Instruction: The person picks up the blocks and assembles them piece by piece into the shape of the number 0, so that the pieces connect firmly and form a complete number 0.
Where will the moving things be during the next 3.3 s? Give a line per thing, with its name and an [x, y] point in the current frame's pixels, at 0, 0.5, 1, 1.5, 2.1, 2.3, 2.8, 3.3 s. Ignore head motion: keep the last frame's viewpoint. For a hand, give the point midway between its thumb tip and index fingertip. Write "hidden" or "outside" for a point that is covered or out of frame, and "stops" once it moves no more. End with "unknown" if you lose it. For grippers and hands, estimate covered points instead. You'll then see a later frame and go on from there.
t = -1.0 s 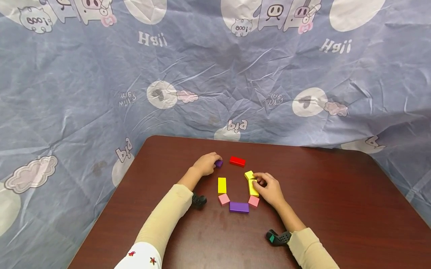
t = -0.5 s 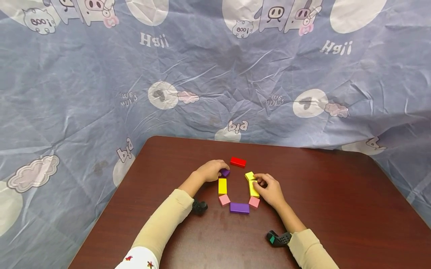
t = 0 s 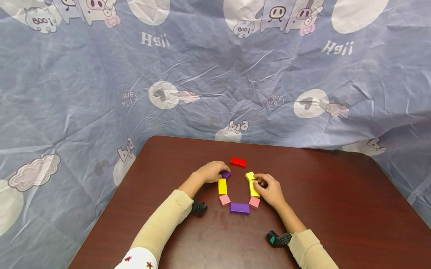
right hand: [259, 181] [259, 181] [259, 181] [260, 175] [246, 161] [243, 161] [241, 162] unknown

